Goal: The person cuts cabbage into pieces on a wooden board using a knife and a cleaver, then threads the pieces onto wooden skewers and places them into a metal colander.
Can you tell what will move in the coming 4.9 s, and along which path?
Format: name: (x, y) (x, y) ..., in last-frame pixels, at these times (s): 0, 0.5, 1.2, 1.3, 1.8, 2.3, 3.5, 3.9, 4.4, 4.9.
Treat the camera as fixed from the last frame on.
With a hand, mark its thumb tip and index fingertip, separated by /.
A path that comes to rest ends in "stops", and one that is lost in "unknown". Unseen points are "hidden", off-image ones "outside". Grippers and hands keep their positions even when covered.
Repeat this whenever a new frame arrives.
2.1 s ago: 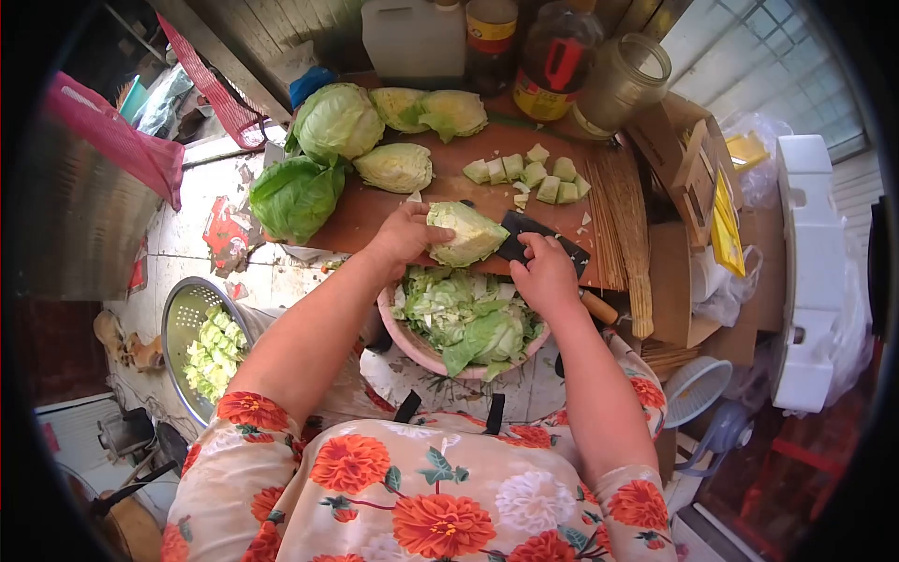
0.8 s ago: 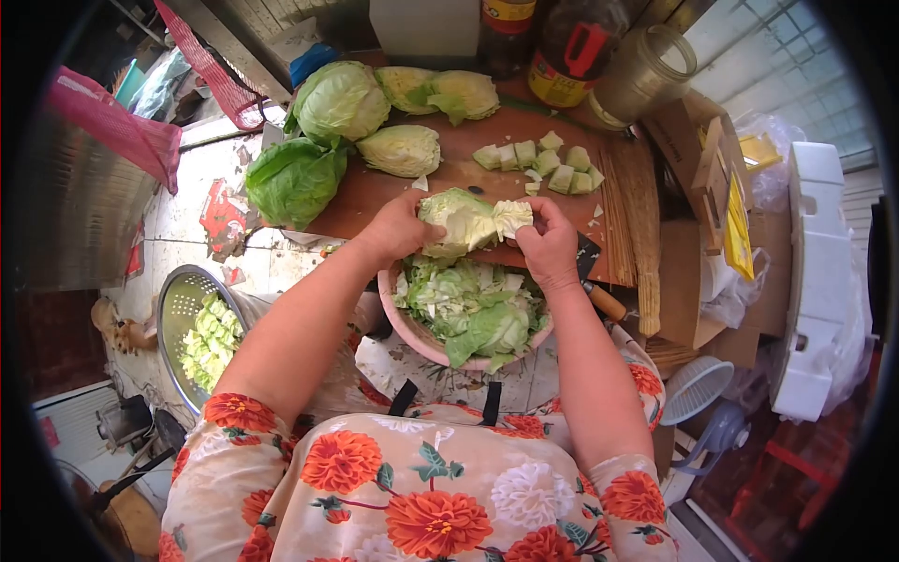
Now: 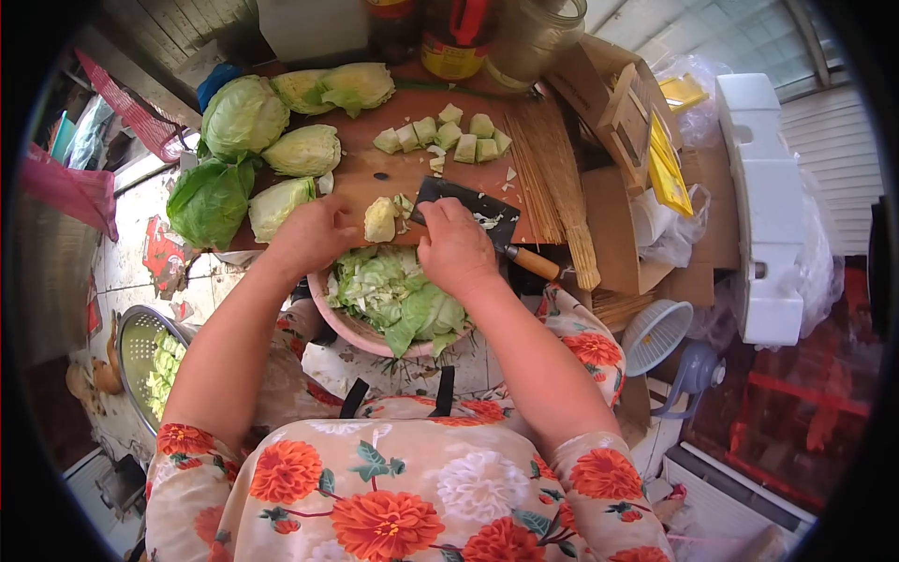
cleaver with wooden handle: (485, 225) (475, 221) (418, 226) (414, 228) (412, 217) (422, 212) (410, 228) (399, 226) (401, 214) (430, 218)
pale cabbage core: (381, 219) (387, 214) (390, 212) (390, 207) (386, 203) (389, 219) (383, 214) (385, 213) (385, 213) (393, 201)
left hand: (351, 235)/(339, 206) (384, 228)/(366, 202) (393, 214)/(369, 210) (392, 213)/(368, 208) (393, 210)/(368, 206) (386, 220)/(372, 191) (381, 209)/(372, 211) (379, 203)/(382, 208) (385, 208)/(380, 211) (387, 201)/(378, 201)
right hand: (428, 239)/(424, 209) (518, 257)/(523, 232) (436, 279)/(445, 257) (431, 282)/(439, 260) (426, 269)/(435, 267) (431, 268)/(437, 250) (428, 285)/(434, 273) (426, 289)/(433, 278) (419, 270)/(426, 262) (441, 277)/(450, 266)

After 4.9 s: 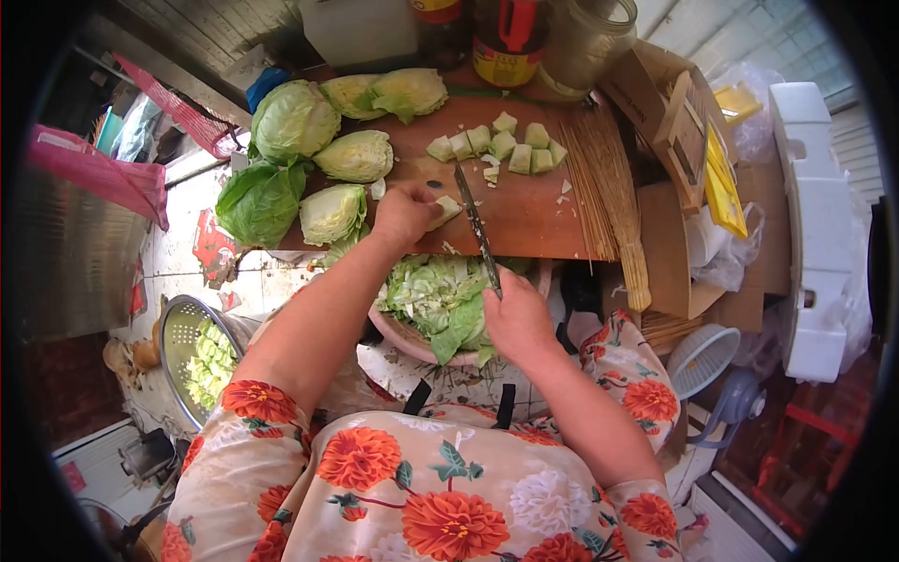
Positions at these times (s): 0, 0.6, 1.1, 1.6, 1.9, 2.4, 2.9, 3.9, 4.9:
cleaver with wooden handle: (479, 233) (467, 225) (459, 242) (455, 233) (447, 230) (464, 195) (476, 186) (551, 176) (443, 225)
leafy cabbage wedge: (333, 215) (333, 215) (333, 215) (333, 215) (333, 215) (333, 215) (333, 215) (333, 215) (368, 224)
pale cabbage core: (444, 211) (444, 209) (438, 214) (435, 213) (426, 216) (436, 183) (440, 166) stops
left hand: (439, 210)/(430, 209) (441, 212)/(431, 207) (433, 207)/(423, 212) (432, 209)/(422, 210) (430, 213)/(424, 214) (436, 178)/(429, 175) (436, 165)/(427, 154) (499, 259)/(496, 248) (358, 233)/(328, 208)
right hand: (489, 291)/(500, 279) (482, 283)/(490, 274) (478, 301)/(489, 286) (481, 285)/(487, 283) (470, 285)/(479, 277) (494, 245)/(501, 238) (497, 237)/(504, 229) (548, 244)/(549, 228) (466, 296)/(472, 271)

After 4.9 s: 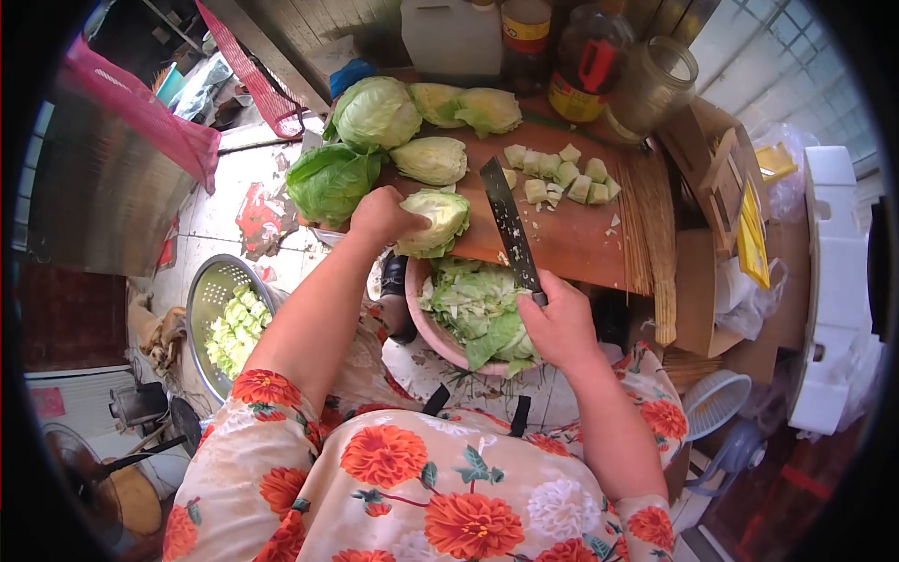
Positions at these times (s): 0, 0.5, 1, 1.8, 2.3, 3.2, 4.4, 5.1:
cleaver with wooden handle: (513, 233) (542, 252) (582, 261) (590, 266) (580, 255) (589, 258) (571, 258) (553, 245)
leafy cabbage wedge: (433, 223) (502, 235) (547, 241) (558, 245) (557, 246) (546, 244) (533, 253) (469, 209)
left hand: (425, 229)/(398, 201) (502, 228)/(487, 199) (547, 224)/(535, 212) (559, 227)/(557, 216) (558, 226)/(553, 215) (547, 233)/(533, 207) (544, 229)/(528, 207) (468, 197)/(461, 175)
right hand: (523, 299)/(530, 279) (548, 315)/(558, 291) (586, 325)/(596, 303) (593, 329)/(599, 320) (587, 317)/(587, 309) (596, 316)/(603, 302) (583, 314)/(587, 313) (570, 312)/(570, 302)

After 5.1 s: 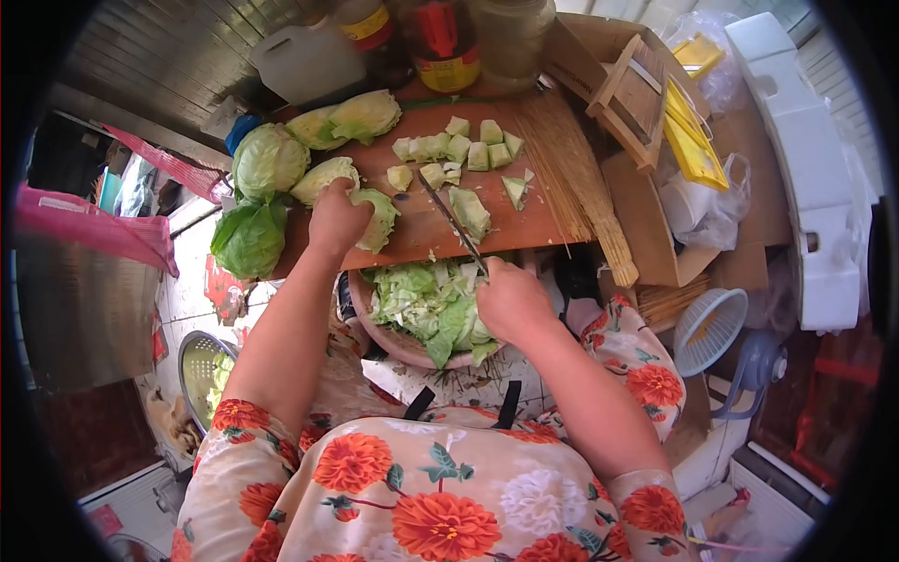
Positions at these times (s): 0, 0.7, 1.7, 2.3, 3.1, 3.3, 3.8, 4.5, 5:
cleaver with wooden handle: (455, 226) (497, 230) (490, 232) (510, 216) (490, 227) (487, 223) (494, 211) (473, 213) (421, 245)
leafy cabbage wedge: (371, 219) (371, 220) (371, 220) (371, 220) (371, 220) (371, 220) (371, 220) (375, 219) (402, 231)
short cabbage slice: (469, 212) (483, 217) (479, 213) (473, 202) (470, 204) (468, 206) (465, 193) hidden hidden
left hand: (365, 208)/(354, 189) (471, 227)/(469, 209) (475, 233)/(466, 218) (473, 212)/(467, 199) (468, 215)/(462, 205) (467, 215)/(462, 205) (469, 200)/(465, 188) (371, 202)/(363, 180) (391, 228)/(384, 216)
right hand: (494, 288)/(495, 277) (514, 294)/(524, 276) (522, 296)/(523, 287) (529, 274)/(538, 269) (523, 295)/(525, 285) (517, 290)/(520, 279) (515, 272)/(523, 260) (495, 280)/(508, 269) (457, 303)/(467, 292)

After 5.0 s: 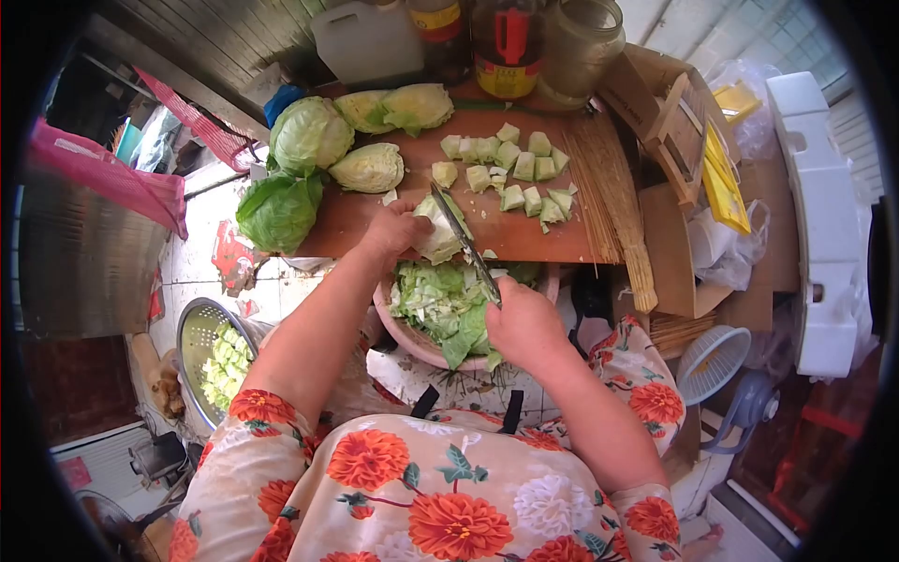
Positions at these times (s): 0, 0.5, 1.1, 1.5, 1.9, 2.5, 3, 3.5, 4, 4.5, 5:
cleaver with wooden handle: (466, 244) (458, 247) (454, 229) (440, 215) (437, 228) (473, 228) (472, 234) (470, 228) (510, 260) (511, 266) (533, 251)
leafy cabbage wedge: (440, 228) (445, 230) (440, 235) (438, 239) (361, 196) (345, 210) stops
long cabbage slice: hidden hidden (457, 217) (457, 217) (457, 217) (461, 230) (463, 237) (460, 234) (461, 238) (436, 218) (489, 236)
left hand: (433, 223)/(425, 210) (443, 219)/(425, 216) (442, 218)/(426, 214) (440, 220)/(423, 213) (374, 198)/(356, 182) (459, 217)/(447, 201) (451, 224)/(451, 215) (453, 224)/(441, 203) (461, 229)/(455, 216) (429, 212)/(418, 210) (486, 235)/(475, 239)
right hand: (495, 307)/(504, 297) (497, 315)/(500, 302) (492, 297)/(493, 286) (472, 274)/(475, 263) (471, 279)/(473, 267) (515, 284)/(517, 276) (518, 295)/(517, 288) (504, 281)/(507, 271) (522, 319)/(533, 313) (550, 313)/(553, 304) (551, 316)/(557, 298)

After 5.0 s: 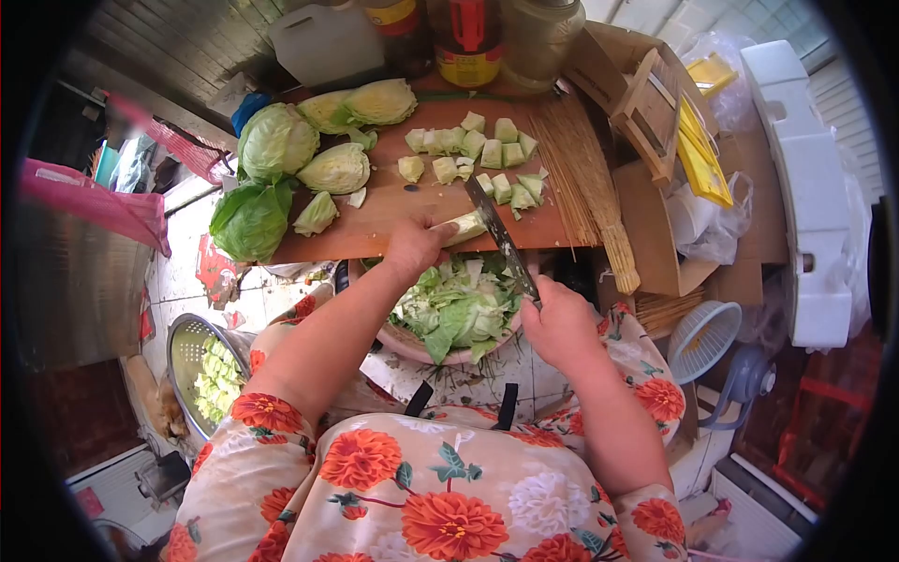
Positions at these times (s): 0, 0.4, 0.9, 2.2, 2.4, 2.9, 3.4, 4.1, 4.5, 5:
cleaver with wooden handle: (503, 239) (489, 247) (491, 243) (480, 223) (470, 231) (466, 227) (456, 221) (459, 221) (453, 229) (456, 219)
long cabbage slice: (461, 228) (470, 224) (469, 223) (452, 207) (451, 208) (441, 214) (439, 216) (436, 222) (442, 226) (445, 224)
left hand: (457, 227)/(446, 231) (466, 223)/(448, 226) (467, 220)/(450, 226) (443, 203)/(436, 204) (445, 205)/(434, 207) (443, 208)/(433, 208) (444, 213)/(435, 209) (427, 216)/(412, 223) (439, 226)/(431, 244) (436, 222)/(441, 234)
right hand: (527, 304)/(532, 286) (515, 310)/(523, 298) (526, 311)/(528, 304) (506, 284)/(516, 276) (499, 293)/(508, 286) (504, 292)/(504, 282) (493, 279)/(494, 270) (486, 277)/(493, 270) (484, 290)/(490, 280) (481, 282)/(484, 271)

